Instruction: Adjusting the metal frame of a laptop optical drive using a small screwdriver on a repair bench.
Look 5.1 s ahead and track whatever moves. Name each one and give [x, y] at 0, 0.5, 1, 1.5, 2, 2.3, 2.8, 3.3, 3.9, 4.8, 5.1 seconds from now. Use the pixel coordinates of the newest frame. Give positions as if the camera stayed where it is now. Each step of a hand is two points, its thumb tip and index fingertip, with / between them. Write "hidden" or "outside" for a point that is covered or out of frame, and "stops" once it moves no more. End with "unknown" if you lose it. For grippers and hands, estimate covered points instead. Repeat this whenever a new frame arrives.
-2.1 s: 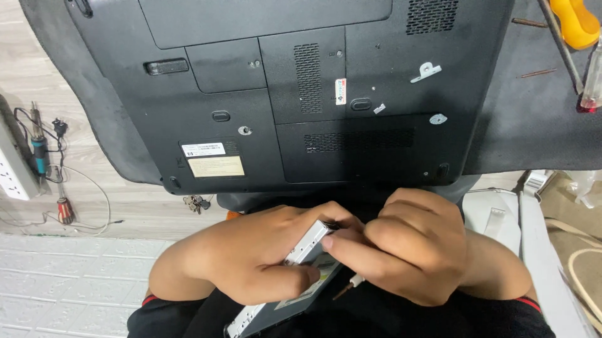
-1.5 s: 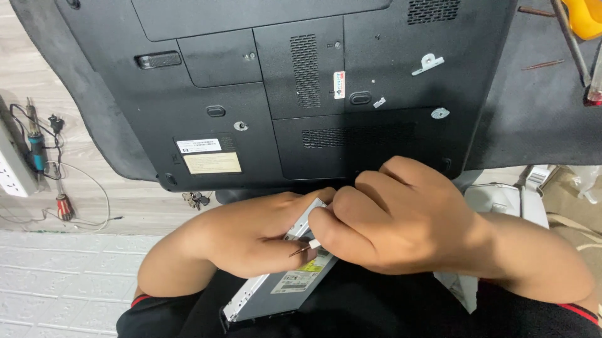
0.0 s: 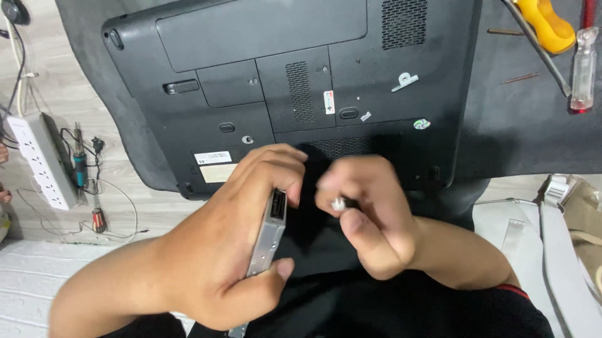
silver laptop optical drive: [263, 252] [334, 244] [340, 257] [333, 263] [334, 262] [326, 260] [309, 252] [309, 255] [308, 253] [309, 249] [308, 247]
black precision screwdriver with blue cap: [346, 204] [503, 229] [409, 207] [381, 217] [379, 219] [382, 222] [376, 232] [381, 249] [377, 226] [369, 249] [365, 235]
left hand: [282, 261]/[297, 206] [326, 225]/[359, 188] [329, 242]/[350, 213] [326, 246]/[345, 218] [323, 243]/[346, 211] [321, 240]/[342, 210] [314, 239]/[336, 208] [319, 240]/[337, 212] [314, 243]/[335, 214] [313, 240]/[331, 209] [310, 244]/[332, 212]
right hand: [339, 226]/[333, 211] [546, 304]/[456, 234] [426, 212]/[399, 207] [368, 239]/[405, 221] [392, 268]/[391, 225] [405, 255]/[387, 235] [390, 249]/[376, 238] [384, 261]/[378, 266] [395, 265]/[373, 239] [344, 259]/[349, 240] [375, 258]/[363, 245]

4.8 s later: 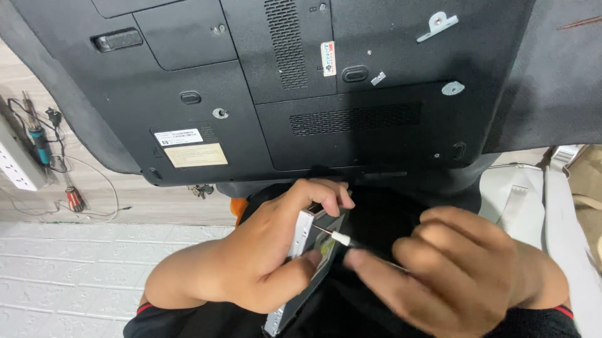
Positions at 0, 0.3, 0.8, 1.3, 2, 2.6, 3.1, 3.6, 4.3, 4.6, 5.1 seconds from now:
silver laptop optical drive: [309, 263] [307, 262] [309, 264] [308, 265] [307, 263] [305, 263] [303, 262] [307, 262] [302, 264] [301, 266] [264, 226]
black precision screwdriver with blue cap: [381, 258] [378, 248] [381, 257] [383, 250] [376, 261] [380, 251] [383, 248] [385, 238] [379, 237] [383, 234] [413, 139]
left hand: [312, 249]/[333, 213] [309, 256]/[335, 217] [311, 252]/[338, 218] [312, 252]/[338, 217] [311, 250]/[336, 217] [308, 251]/[335, 217] [307, 251]/[333, 214] [310, 249]/[335, 215] [308, 247]/[330, 213] [303, 250]/[329, 212] [263, 199]/[309, 124]
right hand: [349, 269]/[356, 249] [394, 284]/[375, 258] [388, 289]/[377, 256] [381, 281]/[392, 283] [394, 300]/[388, 299] [402, 283]/[397, 281] [393, 267]/[404, 276] [406, 274]/[400, 253] [406, 259]/[381, 242] [398, 249]/[395, 239] [491, 132]/[427, 63]

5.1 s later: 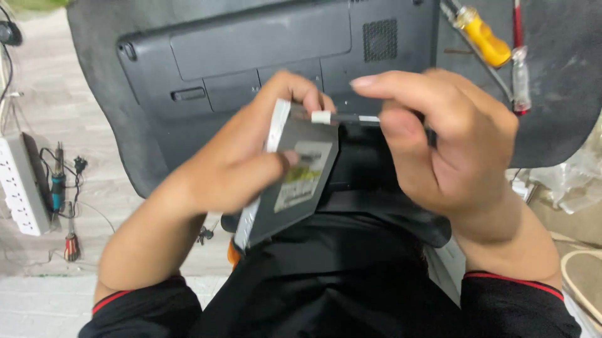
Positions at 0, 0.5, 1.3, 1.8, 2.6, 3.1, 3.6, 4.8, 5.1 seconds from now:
silver laptop optical drive: [290, 174] [262, 115] [268, 113] [261, 122] [264, 119] [261, 116] [260, 115] [259, 112] [245, 116]
black precision screwdriver with blue cap: [362, 119] [337, 18] [352, 20] [327, 18] [325, 12] [323, 11] [327, 16] [364, 11] outside
left hand: [290, 158]/[315, 116] [266, 81]/[295, 47] [272, 68]/[302, 45] [261, 80]/[291, 58] [267, 70]/[290, 56] [268, 73]/[293, 55] [268, 71]/[294, 56] [265, 75]/[299, 62] [247, 70]/[279, 56]
right hand: [389, 109]/[365, 89] [335, 15]/outside [346, 10]/outside [306, 23]/[338, 13] [324, 13]/[326, 3] [334, 6]/[329, 9] [347, 3]/[331, 13] [359, 2]/outside outside

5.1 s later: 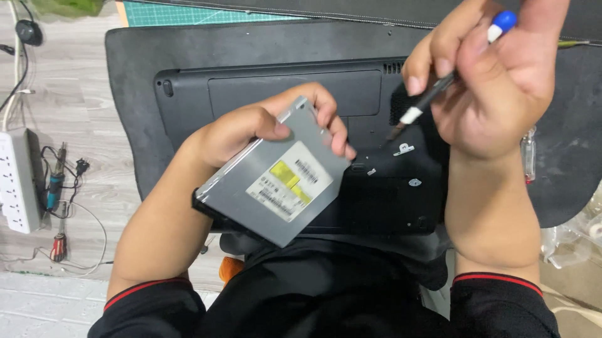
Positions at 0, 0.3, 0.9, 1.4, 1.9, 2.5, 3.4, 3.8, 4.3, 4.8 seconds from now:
silver laptop optical drive: [280, 177] [287, 158] [292, 142] [288, 135] [298, 108] [314, 108] [332, 126] [354, 111] [372, 85] [372, 81]
black precision screwdriver with blue cap: [447, 82] [430, 60] [408, 99] [410, 103] [445, 99] [469, 125] [452, 180] hidden hidden hidden
left hand: [289, 137]/[317, 124] [264, 117]/[303, 93] [244, 100]/[280, 76] [233, 90]/[275, 59] [237, 76]/[275, 27] [250, 139]/[267, 117] [254, 206]/[306, 171] [325, 180]/[340, 187] [258, 155]/[279, 127] [267, 151]/[279, 123]
right hand: [471, 35]/outside [394, 66]/[396, 45] [356, 127]/[349, 89] [360, 140]/[337, 80] [374, 120]/[379, 50] [408, 88]/[412, 80] [411, 146]/[398, 139] [412, 162]/[389, 159] [379, 138]/[371, 132] [396, 127]/[376, 119]

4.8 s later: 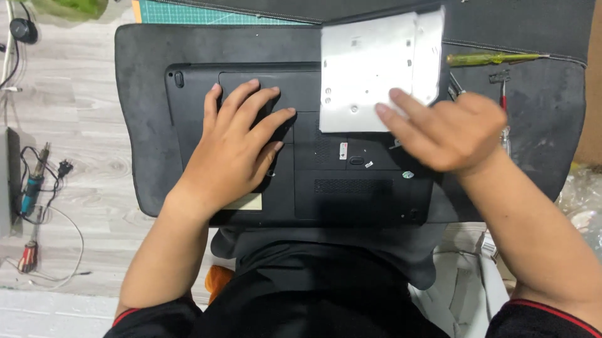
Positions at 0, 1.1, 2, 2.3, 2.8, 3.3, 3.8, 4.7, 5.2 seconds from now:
silver laptop optical drive: [379, 73] [358, 224] [320, 187] [331, 162] [317, 121] [275, 161] [344, 182] [365, 207] [363, 208]
black precision screwdriver with blue cap: hidden [435, 211] [453, 145] stops
clear-handled screwdriver with red shaft: [505, 130] [505, 130] [505, 130] [587, 129] outside [532, 110] stops
thin metal pry tool: [478, 123] [478, 123] [478, 123] [478, 123] [478, 123] [478, 123] [601, 156] [450, 197] [439, 201]
left hand: [276, 139]/[290, 112] [328, 227]/[347, 198] [293, 166]/[302, 136] [312, 134]/[327, 105] [287, 90]/[301, 68] [249, 130]/[256, 102] [323, 165]/[329, 129] [346, 195]/[359, 158] [344, 199]/[358, 161]
right hand: [399, 115]/[381, 108] [384, 206]/[383, 185] [501, 148]/[520, 137] [566, 149]/[587, 146] [582, 64]/[579, 65] [494, 154]/[512, 150] [582, 214]/[581, 205] [528, 256]/[441, 224] [511, 263]/[432, 231]

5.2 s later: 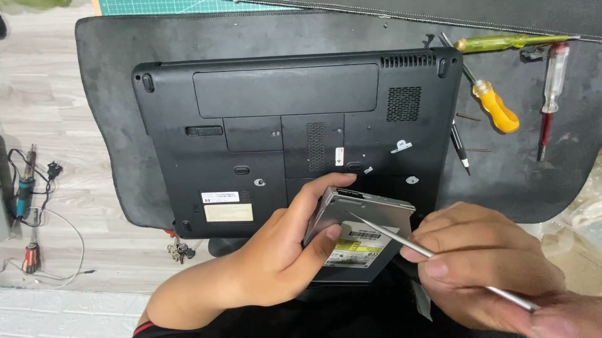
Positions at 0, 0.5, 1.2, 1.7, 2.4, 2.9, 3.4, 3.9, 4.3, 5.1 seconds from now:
silver laptop optical drive: [357, 237] [356, 239] [353, 241] [353, 244] [352, 249] [344, 250] [346, 254] [351, 239] [355, 236] [359, 245]
thin metal pry tool: [444, 261] [441, 262] [443, 225] [442, 227] [434, 191] [448, 218] [448, 210] [448, 250] [455, 261] [426, 309]
left hand: [335, 228]/[351, 179] [333, 229]/[350, 179] [333, 232]/[350, 181] [332, 235]/[349, 182] [331, 244]/[354, 193] [331, 252]/[357, 198] [327, 247]/[360, 199] [324, 247]/[350, 203] [326, 246]/[348, 204] [328, 264]/[355, 221]
right hand: [531, 329]/[435, 265] [518, 329]/[430, 270] [572, 252]/[445, 234] [566, 251]/[445, 228] [554, 182]/[532, 159] [576, 223]/[459, 233] [574, 211]/[486, 212] [551, 270]/[462, 260] [561, 305]/[470, 263] [473, 330]/[483, 335]

